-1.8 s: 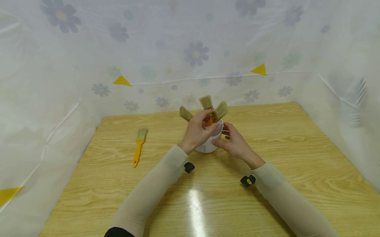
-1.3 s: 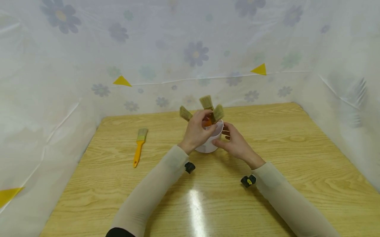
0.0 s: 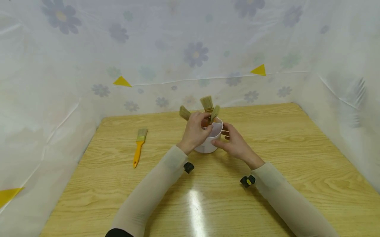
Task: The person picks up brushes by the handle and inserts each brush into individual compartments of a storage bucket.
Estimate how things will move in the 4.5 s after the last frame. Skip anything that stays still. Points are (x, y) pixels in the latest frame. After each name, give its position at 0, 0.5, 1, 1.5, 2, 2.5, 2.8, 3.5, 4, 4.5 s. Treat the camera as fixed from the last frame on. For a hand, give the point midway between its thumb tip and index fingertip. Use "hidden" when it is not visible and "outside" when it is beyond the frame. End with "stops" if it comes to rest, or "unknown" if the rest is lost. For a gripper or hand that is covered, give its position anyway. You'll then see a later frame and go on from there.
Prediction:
left hand: (214, 120) (214, 120) (213, 120) (212, 121) (212, 122) (208, 123) (203, 128) (192, 132) (185, 135) (176, 136)

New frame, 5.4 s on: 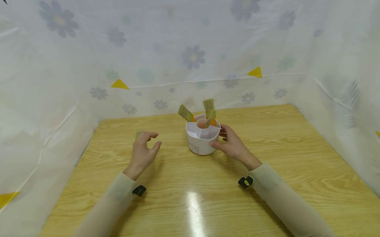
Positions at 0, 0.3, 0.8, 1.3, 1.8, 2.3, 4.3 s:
paintbrush with orange handle: (138, 136) (138, 136) (138, 136) (138, 136) (138, 144) stops
left hand: (161, 139) (158, 139) (152, 137) (146, 136) (143, 137) (141, 139) (144, 143)

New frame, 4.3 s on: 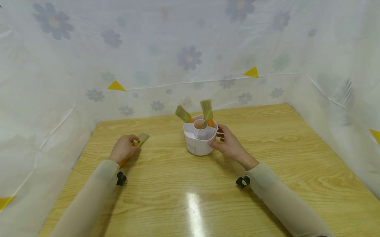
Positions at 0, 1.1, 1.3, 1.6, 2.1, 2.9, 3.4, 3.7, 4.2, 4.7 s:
paintbrush with orange handle: (135, 146) (135, 147) (135, 147) (135, 147) (136, 147) (138, 147) (145, 144) (150, 143) (155, 141) (158, 141)
left hand: (142, 144) (137, 145) (138, 145) (138, 145) (138, 145) (141, 145) (149, 143) (153, 142) (158, 141) (161, 141)

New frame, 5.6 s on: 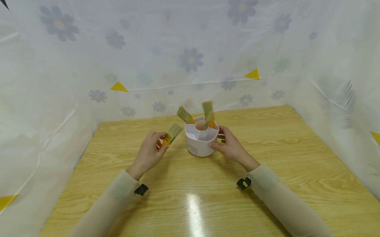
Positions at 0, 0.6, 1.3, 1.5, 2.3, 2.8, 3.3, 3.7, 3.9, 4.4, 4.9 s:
paintbrush with orange handle: (166, 141) (170, 140) (175, 138) (176, 137) (184, 133) (190, 129) (196, 125) (202, 121) (204, 119) (208, 115) (211, 117)
left hand: (169, 141) (172, 140) (177, 138) (179, 137) (186, 132) (192, 129) (200, 124) (204, 119) (207, 118) (210, 113) (213, 115)

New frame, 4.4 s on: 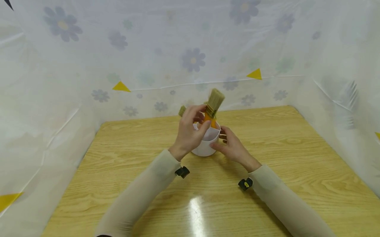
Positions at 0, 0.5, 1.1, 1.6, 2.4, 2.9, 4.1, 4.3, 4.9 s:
paintbrush with orange handle: (209, 115) (213, 117) (213, 123) (217, 128) (218, 129) (216, 130) (214, 134) stops
left hand: (211, 113) (214, 115) (216, 119) (220, 126) (221, 126) (219, 127) (218, 131) stops

